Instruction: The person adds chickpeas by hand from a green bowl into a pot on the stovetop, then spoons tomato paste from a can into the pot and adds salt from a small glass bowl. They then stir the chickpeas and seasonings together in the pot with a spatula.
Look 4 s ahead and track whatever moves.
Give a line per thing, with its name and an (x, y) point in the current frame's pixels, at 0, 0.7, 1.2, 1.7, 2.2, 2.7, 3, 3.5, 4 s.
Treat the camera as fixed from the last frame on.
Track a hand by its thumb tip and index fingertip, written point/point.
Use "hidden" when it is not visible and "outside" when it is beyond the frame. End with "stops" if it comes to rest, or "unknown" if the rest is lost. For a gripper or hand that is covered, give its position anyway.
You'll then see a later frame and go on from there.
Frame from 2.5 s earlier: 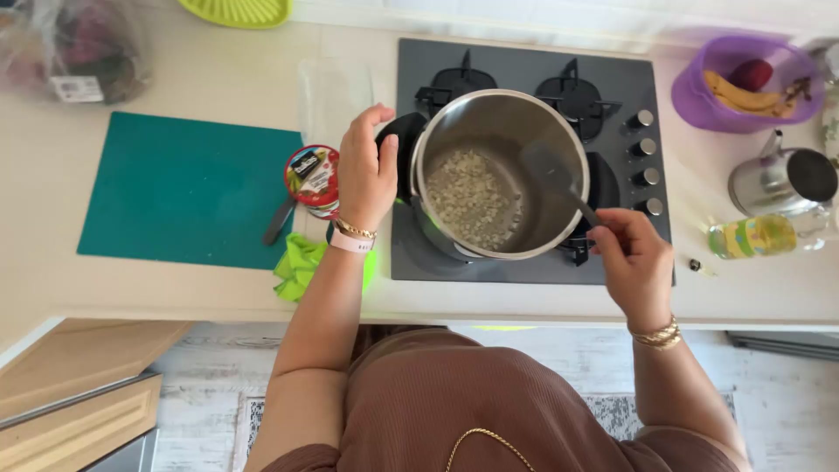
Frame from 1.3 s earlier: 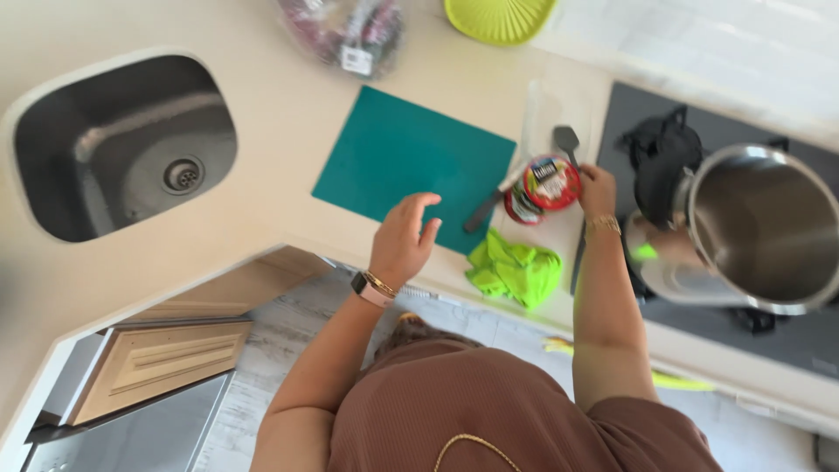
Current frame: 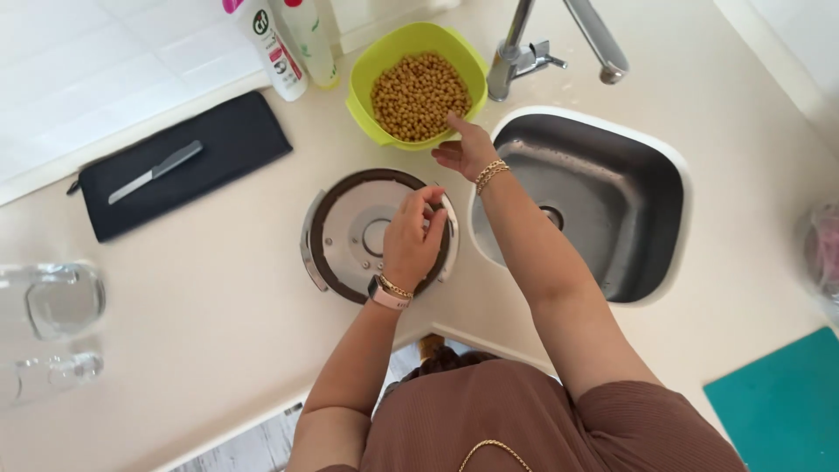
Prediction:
lime green plastic bowl: (417, 87) (685, 231) outside outside outside outside outside outside outside
chickpeas: (419, 97) (679, 228) outside outside outside outside outside outside outside
left hand: (443, 212)/(438, 192) (638, 221)/(612, 153) outside outside outside outside outside outside outside
right hand: (454, 111)/(451, 120) (688, 305)/(677, 292) outside outside outside outside outside outside outside

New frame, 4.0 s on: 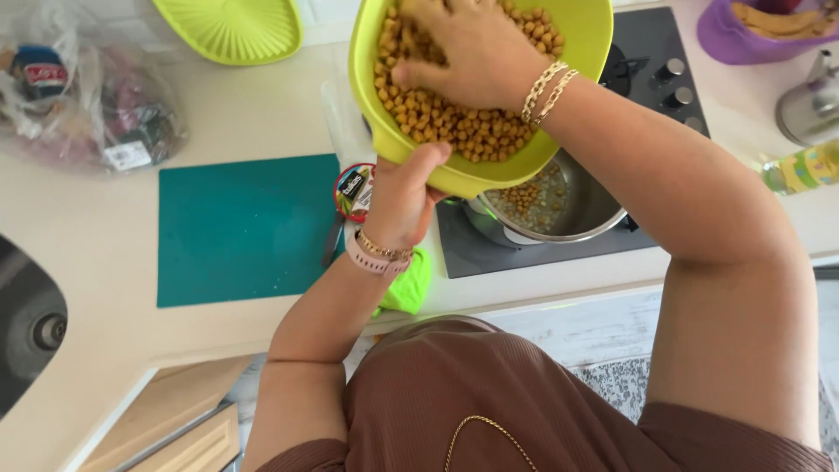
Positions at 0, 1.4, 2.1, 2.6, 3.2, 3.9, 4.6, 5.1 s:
lime green plastic bowl: (480, 68) (501, 39) (494, 33) (506, 38) (487, 26) (506, 34) (518, 39) (512, 38)
chickpeas: (465, 85) (484, 66) (478, 48) (503, 64) (493, 54) (500, 65) (501, 76) (497, 79)
left hand: (440, 149)/(432, 119) (464, 110)/(410, 31) (458, 105)/(400, 24) (465, 107)/(429, 51) (463, 95)/(400, 35) (471, 99)/(412, 37) (483, 105)/(429, 39) (478, 97)/(437, 41)
right hand: (395, 69)/(406, 2) (443, 39)/(456, 3) (518, 115)/(511, 98) (430, 70)/(434, 40) (513, 90)/(520, 85) (490, 88)/(510, 67) (485, 26)/outside (480, 85)/(483, 68)

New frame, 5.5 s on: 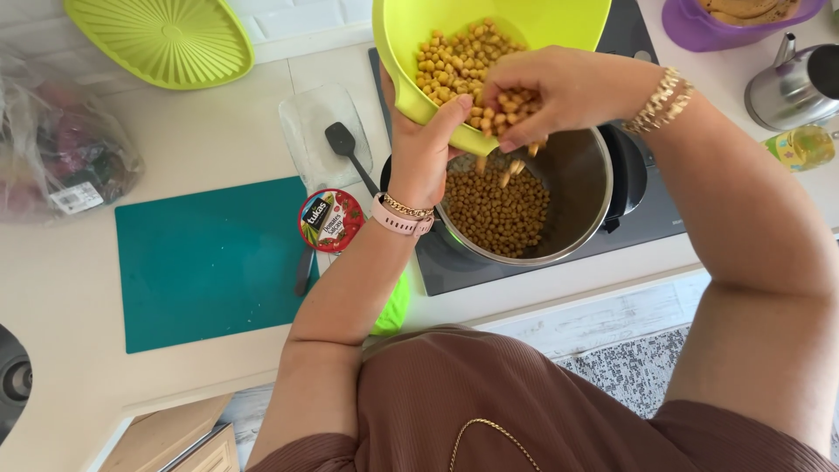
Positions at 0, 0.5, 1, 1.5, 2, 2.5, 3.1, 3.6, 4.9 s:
lime green plastic bowl: (490, 39) (505, 45) (488, 43) (495, 41) (484, 35) (500, 39) (509, 39) (493, 35) (520, 36)
chickpeas: (477, 76) (490, 93) (493, 95) (490, 75) (492, 70) (487, 88) (487, 78) (483, 78) (495, 85)
left hand: (465, 102)/(406, 47) (472, 112)/(413, 48) (457, 100)/(434, 59) (464, 96)/(422, 45) (463, 91)/(395, 35) (467, 96)/(425, 46) (473, 91)/(421, 37) (468, 90)/(414, 33) (477, 83)/(440, 33)
right hand: (505, 152)/(495, 112) (455, 48)/(446, 27) (449, 84)/(440, 91) (476, 156)/(477, 101) (510, 107)/(523, 67) (491, 105)/(480, 71) (503, 138)/(504, 110) (504, 70)/(508, 39) (487, 111)/(495, 98)

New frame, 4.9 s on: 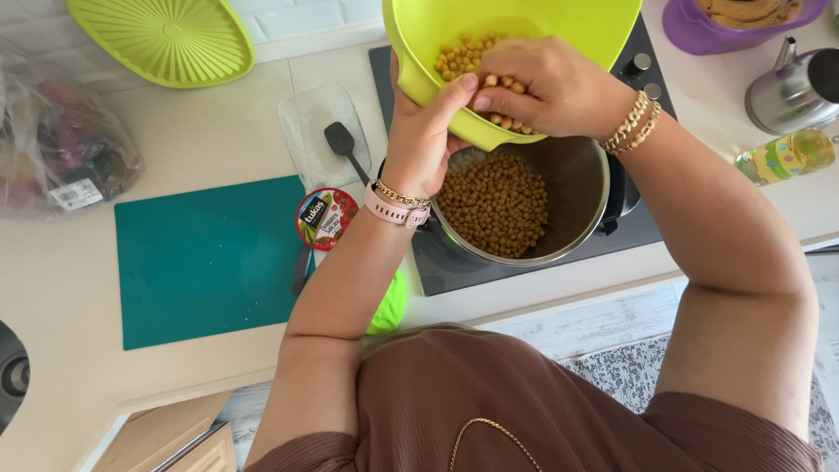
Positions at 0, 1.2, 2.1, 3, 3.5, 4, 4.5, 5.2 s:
chickpeas: (485, 81) (495, 102) (489, 80) (496, 213) stops
left hand: (467, 80)/(430, 30) (465, 88)/(433, 38) (465, 80)/(435, 34) (451, 84)/(421, 35) (464, 96)/(428, 40) (459, 93)/(418, 36) (464, 84)/(432, 31) (461, 70)/(412, 7)
right hand: (478, 108)/(486, 95) (472, 60)/(463, 53) (478, 127)/(468, 109) (531, 75)/(543, 80) (495, 41)/(495, 42) (475, 88)/(473, 82) (477, 97)/(461, 90) (497, 142)/(510, 118)

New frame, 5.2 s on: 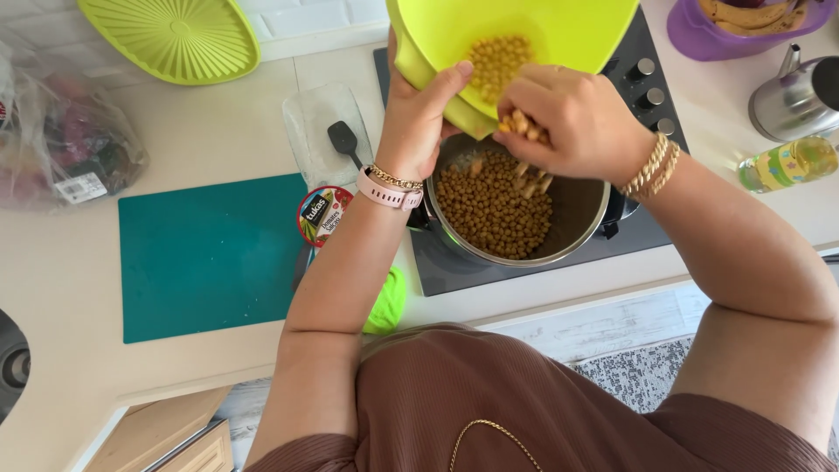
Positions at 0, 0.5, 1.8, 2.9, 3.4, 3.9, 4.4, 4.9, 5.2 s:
lime green plastic bowl: (511, 26) (498, 30) (510, 32) (523, 38) (496, 32) (527, 45) (526, 47) (441, 59) (390, 81)
left hand: (465, 68)/(421, 7) (456, 77)/(424, 28) (463, 78)/(421, 17) (469, 90)/(435, 33) (458, 87)/(407, 23) (471, 103)/(442, 45) (466, 103)/(438, 47) (398, 126)/(368, 83) (353, 165)/(332, 133)
right hand: (499, 139)/(512, 117) (531, 148)/(528, 138) (506, 126)/(515, 120) (477, 107)/(485, 103) (539, 173)/(537, 165) (500, 97)/(484, 81) (487, 117)/(493, 106) (561, 149)/(560, 145) (552, 186)/(539, 177)

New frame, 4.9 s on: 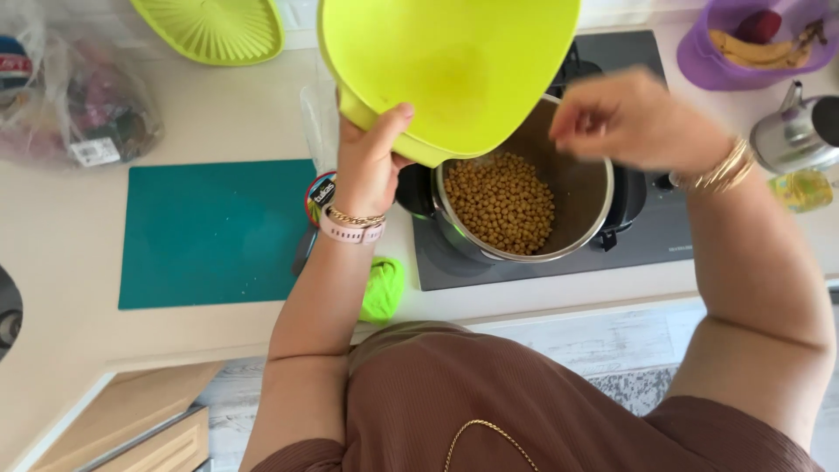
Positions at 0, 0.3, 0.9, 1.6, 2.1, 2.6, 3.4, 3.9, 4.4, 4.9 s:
lime green plastic bowl: (448, 50) (391, 73) (36, 244) outside outside (18, 289) (60, 272) stops
tomato paste can: (323, 203) (323, 203) (323, 203) (323, 203) (323, 203) (323, 203) (323, 203) (314, 258) (307, 253) (308, 245)
red can lid: (324, 199) (324, 199) (324, 199) (324, 199) (324, 199) (324, 199) (324, 199) (340, 244) (327, 246) (331, 313)
left hand: (405, 109)/(376, 66) (357, 145)/(337, 113) (98, 304)/(61, 280) outside outside (61, 323)/(67, 316) (309, 294)/(293, 280) (389, 258)/(345, 200) (391, 256)/(349, 208) (387, 260)/(351, 211)
right hand: (561, 143)/(560, 139) (550, 180)/(538, 171) (217, 250)/(204, 241) (11, 391)/(10, 382) (33, 359)/(19, 345) (216, 316)/(211, 298) (327, 318)/(338, 301) (336, 191)/(355, 195) (331, 196)/(350, 202) (377, 300)/(393, 314)

